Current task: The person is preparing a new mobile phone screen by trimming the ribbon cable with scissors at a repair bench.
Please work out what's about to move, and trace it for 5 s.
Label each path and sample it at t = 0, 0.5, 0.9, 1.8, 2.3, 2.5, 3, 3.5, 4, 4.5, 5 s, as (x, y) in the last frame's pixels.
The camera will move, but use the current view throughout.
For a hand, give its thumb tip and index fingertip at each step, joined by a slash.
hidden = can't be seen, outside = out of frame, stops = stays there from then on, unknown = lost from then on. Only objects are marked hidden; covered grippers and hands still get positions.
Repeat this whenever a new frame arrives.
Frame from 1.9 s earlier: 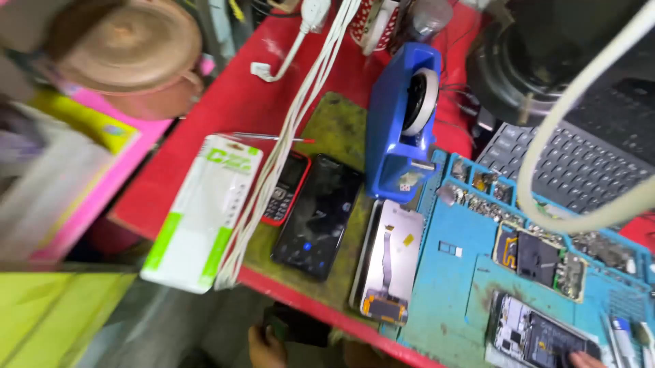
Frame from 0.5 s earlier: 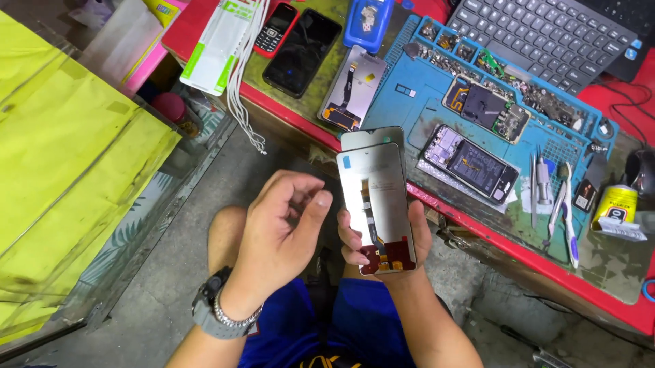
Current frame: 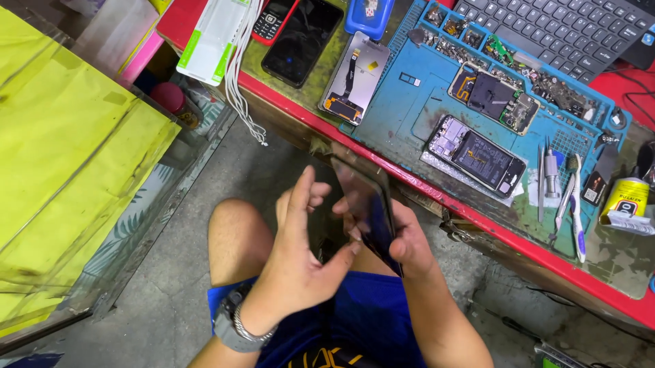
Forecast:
phone screen with black ribbon cable: (363, 210) (390, 215) (402, 232) (365, 204) (338, 198) (333, 197) (313, 193) (250, 146) outside outside outside
phone screen with orange ribbon cable: (381, 194) (405, 205) (433, 228) (392, 189) (402, 192) (392, 203) (398, 223) (396, 207) (419, 178) (420, 195) (421, 178)
left hand: (355, 245)/(320, 177) (354, 265)/(350, 242) (346, 265)/(343, 249) (370, 271)/(351, 207) (328, 234)/(337, 205) (325, 228)/(337, 215) (315, 227)/(325, 222) (250, 169)/(253, 158) (212, 16)/outside (232, 31)/outside (197, 18)/outside
right hand: (398, 246)/(347, 199) (412, 263)/(365, 197) (410, 282)/(387, 192) (384, 249)/(351, 188) (409, 240)/(369, 184) (380, 262)/(373, 201) (379, 276)/(377, 193) (401, 242)/(375, 194) (411, 210)/(397, 180) (411, 226)/(404, 190) (409, 209)/(402, 179)

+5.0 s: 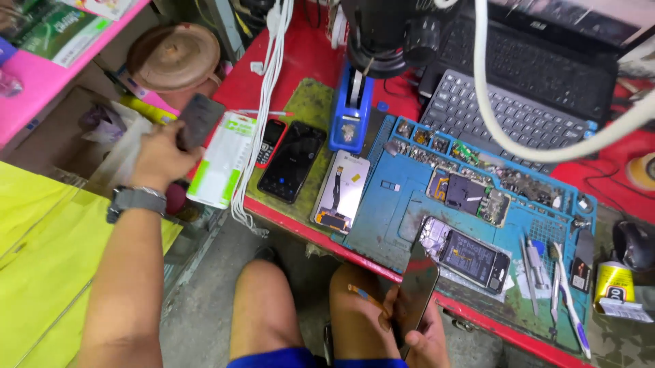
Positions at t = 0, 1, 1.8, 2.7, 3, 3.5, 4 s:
phone screen with black ribbon cable: (199, 122) (200, 140) stops
phone screen with orange ribbon cable: (416, 294) outside (491, 301) (406, 242) (376, 240) (362, 244) (361, 243)
blue-handled scissors: hidden outside outside outside outside outside (358, 312)
left hand: (201, 153)/(186, 131) outside (437, 343)/(433, 344) (376, 258)/(371, 263) (349, 257)/(348, 265) (328, 252)/(331, 255) (322, 260)/(322, 264)
right hand: (408, 334)/(398, 291) outside (498, 324)/(466, 288) outside outside outside/(519, 360) (363, 340)/(353, 316)

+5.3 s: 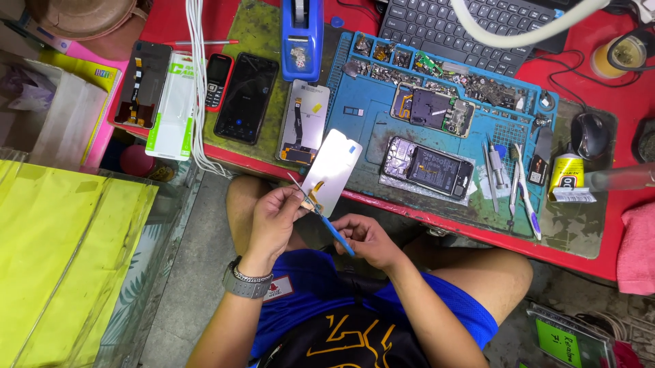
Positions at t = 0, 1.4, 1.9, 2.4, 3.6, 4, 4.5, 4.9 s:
phone screen with orange ribbon cable: (330, 172) (147, 87) stops
blue-handled scissors: (325, 221) (396, 276) hidden hidden (417, 243) (416, 247) (433, 264) (424, 258)
small orange ribbon cable piece: hidden hidden hidden hidden (385, 186) (396, 204) (386, 214) (383, 217)
left hand: (303, 191)/(306, 196) (112, 106)/(119, 109) unknown
right hand: (338, 244)/(330, 228) (398, 300)/(393, 282) unknown

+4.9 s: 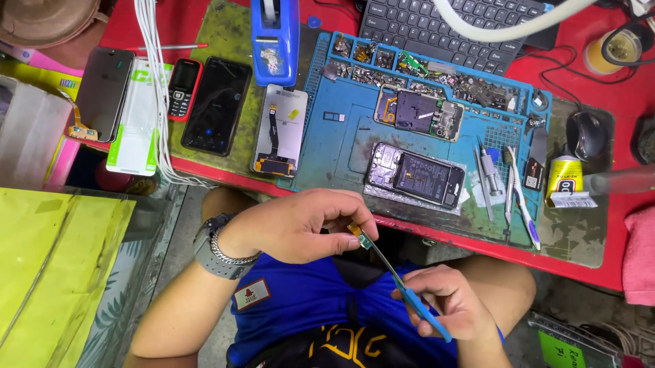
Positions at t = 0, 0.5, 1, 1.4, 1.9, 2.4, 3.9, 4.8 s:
blue-handled scissors: (403, 287) (385, 263) (383, 250) (381, 249) (380, 248) (371, 245) (367, 248) (364, 246)
small orange ribbon cable piece: (359, 234) (360, 201) (368, 201) (368, 200) (368, 199) (358, 199) (346, 195) (345, 190)
left hand: (355, 241)/(376, 238) (363, 214)/(371, 193) (370, 211)/(365, 173) (369, 211)/(368, 171) (368, 211)/(369, 172) (359, 210)/(360, 172) (351, 207)/(345, 171) (348, 205)/(343, 172)
right hand: (418, 330)/(393, 298) (385, 301)/(379, 274) (392, 288)/(366, 253) (386, 286)/(368, 250) (385, 285)/(367, 250) (374, 282)/(363, 253) (376, 286)/(358, 253) (366, 279)/(354, 256)

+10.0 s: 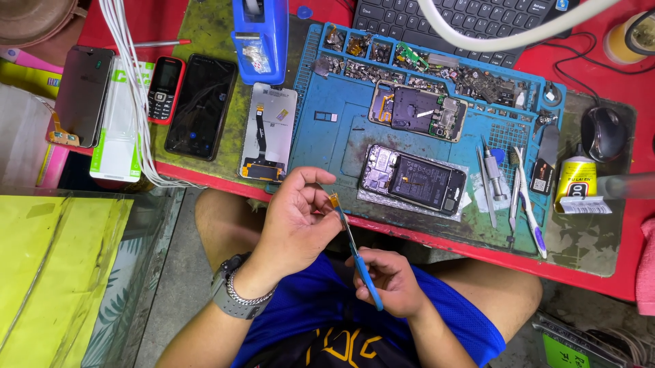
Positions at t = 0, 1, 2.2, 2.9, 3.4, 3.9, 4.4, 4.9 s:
blue-handled scissors: (356, 257) (357, 257) (356, 254) (358, 256) (360, 245) (354, 243) (351, 230) (350, 230)
left hand: (340, 216)/(334, 182) (339, 215)/(334, 182) (339, 216)/(335, 183) (333, 206)/(338, 188) (332, 197)/(331, 192) stops
right hand: (354, 291)/(347, 267) (354, 290)/(347, 267) (353, 289)/(349, 268) (357, 292)/(348, 264) (360, 283)/(348, 257) (357, 282)/(344, 253) (350, 267)/(339, 242) (345, 261)/(342, 240)

